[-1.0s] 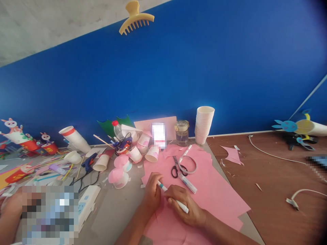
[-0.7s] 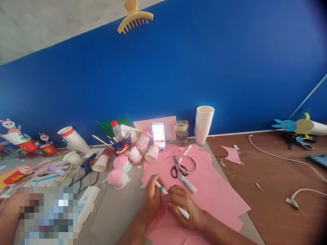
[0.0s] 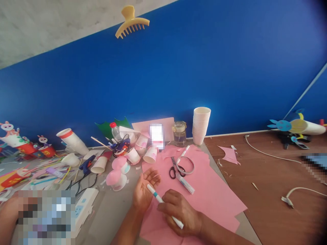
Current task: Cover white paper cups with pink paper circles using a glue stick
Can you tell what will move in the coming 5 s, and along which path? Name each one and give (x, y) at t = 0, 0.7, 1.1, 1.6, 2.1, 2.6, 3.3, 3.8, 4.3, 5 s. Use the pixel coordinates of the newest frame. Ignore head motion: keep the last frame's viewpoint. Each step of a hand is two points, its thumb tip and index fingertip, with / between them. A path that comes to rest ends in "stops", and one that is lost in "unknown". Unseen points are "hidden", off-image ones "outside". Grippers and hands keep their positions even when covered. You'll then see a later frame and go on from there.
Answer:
white marker with teal band: (165, 206) (173, 213) (168, 201) (189, 159) (198, 157) (219, 168) stops
white paper cup: (150, 155) (150, 155) (150, 155) (150, 155) (151, 157) (152, 159) (164, 172) (164, 172) (163, 170) (160, 171)
left hand: (145, 171)/(153, 169) (155, 182)/(169, 188) (144, 174)/(152, 171) unknown
right hand: (167, 213)/(159, 213) (171, 220)/(164, 220) (167, 208)/(160, 205) (179, 171)/(182, 159) (184, 165)/(188, 159) (183, 169)/(184, 157) (176, 178)/(175, 162) (176, 177)/(174, 166) (179, 171)/(176, 164) (181, 165)/(179, 167)

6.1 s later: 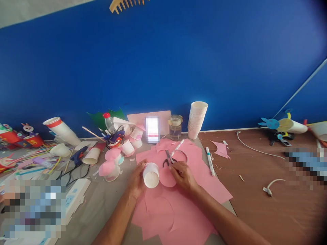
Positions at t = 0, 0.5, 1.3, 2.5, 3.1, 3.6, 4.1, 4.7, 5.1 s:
white paper cup: (151, 176) (153, 173) (157, 184) (161, 173) (160, 179) (160, 177) (160, 178) (157, 180) (157, 180)
pink paper circle: (168, 176) (168, 201) stops
white and blue glue stick: (179, 178) (179, 178) hidden hidden (175, 172) (177, 160) (180, 164) (168, 169) (164, 174)
left hand: (146, 163)/(147, 161) (149, 167)/(149, 162) (144, 175)/(149, 160) (158, 182)/(154, 165) (164, 187)/(158, 164) (157, 185)/(155, 162) (159, 187)/(154, 163) (162, 189)/(154, 170) (157, 182)/(158, 175)
right hand: (171, 166)/(174, 176) (183, 158)/(179, 156) (179, 164)/(176, 159) (179, 160)/(175, 159) (174, 170)/(170, 166) (181, 156)/(181, 153) (182, 156)/(181, 157) (171, 167)/(173, 166) (166, 176)/(164, 171)

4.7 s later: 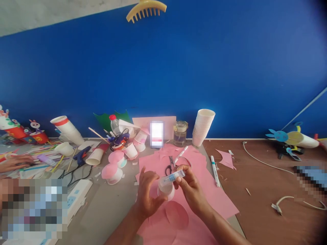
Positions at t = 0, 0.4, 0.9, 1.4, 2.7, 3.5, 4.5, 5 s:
white and blue glue stick: (174, 177) (169, 182) (169, 184) (165, 184) (167, 194) (151, 189) (152, 198) (145, 175)
left hand: (166, 198)/(159, 177) (161, 190)/(163, 183) (163, 191)/(162, 183) (161, 188)/(163, 181) (161, 193)/(163, 185) (148, 184)/(155, 192) (144, 186)/(151, 197) (140, 168)/(145, 168)
right hand: (177, 176)/(178, 174) (172, 185)/(169, 179) (172, 181)/(168, 182) (172, 177)/(171, 181) (174, 194)/(182, 207) (155, 202)/(154, 238) (144, 229)/(148, 238) (173, 182)/(177, 192)

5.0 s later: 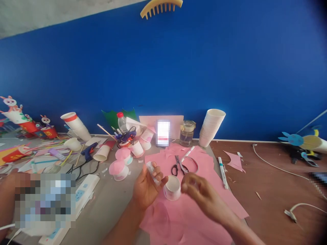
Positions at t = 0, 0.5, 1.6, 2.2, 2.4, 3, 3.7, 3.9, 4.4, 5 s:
pink paper circle: (161, 220) (161, 220) (161, 220) (161, 224) (170, 209) (175, 189) (159, 182) (168, 191) stops
white and blue glue stick: (153, 173) (155, 170) (186, 172) (164, 202) (182, 184) (186, 166) (187, 162) (178, 162) (171, 164) (170, 166)
left hand: (149, 166)/(154, 166) (154, 169)/(157, 161) (157, 177)/(166, 170) (146, 163)/(149, 162) (144, 166)/(151, 163) (165, 183)/(172, 161) (156, 165)/(166, 168) (161, 174)/(174, 174) (160, 171)/(171, 165) (159, 173)/(170, 167)
right hand: (183, 182)/(187, 192) (191, 168)/(194, 174) (190, 175)/(182, 171) (172, 209)/(160, 205) (180, 196)/(175, 186) (182, 175)/(183, 168) (198, 161)/(189, 161) (188, 164)/(181, 164) (176, 167)/(176, 169) (177, 170)/(178, 174)

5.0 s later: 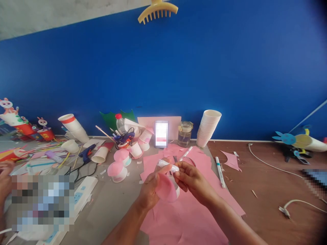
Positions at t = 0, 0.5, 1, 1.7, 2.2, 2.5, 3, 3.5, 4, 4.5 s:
pink paper circle: (166, 188) (167, 190) (168, 191) (168, 191) (166, 189) (166, 189) (166, 189) (165, 175) (162, 174) (166, 172)
white and blue glue stick: (168, 166) (169, 168) (170, 168) (169, 167) (167, 166) (167, 166) (169, 166) (212, 166) (174, 182) (169, 181)
left hand: (157, 173)/(169, 166) (158, 174)/(169, 168) (160, 175)/(171, 169) (160, 175)/(171, 169) (158, 174)/(169, 167) (159, 174)/(170, 168) (159, 172)/(171, 166) (160, 166)/(163, 156) (170, 177)/(169, 161) (171, 176)/(172, 165)
right hand: (175, 170)/(176, 174) (178, 165)/(176, 180) (179, 162)/(176, 181) (178, 163)/(177, 183) (178, 167)/(176, 177) (178, 166)/(174, 177) (177, 173)/(175, 166) (214, 169)/(214, 163) (177, 187)/(171, 183) (174, 187)/(167, 182)

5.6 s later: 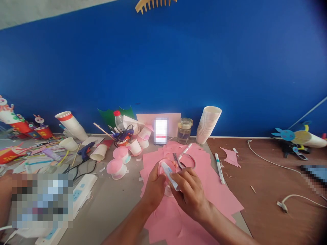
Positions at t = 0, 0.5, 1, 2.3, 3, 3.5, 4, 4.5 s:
white and blue glue stick: (171, 176) (169, 182) (174, 170) (177, 170) (175, 171) (174, 176) (176, 177) (177, 175)
right hand: (174, 181)/(168, 177) (173, 186)/(166, 183) (178, 174)/(173, 169) (180, 172)/(177, 169) (178, 174)/(172, 169) (175, 177)/(172, 176) (176, 178)/(174, 178) (178, 177)/(176, 175)

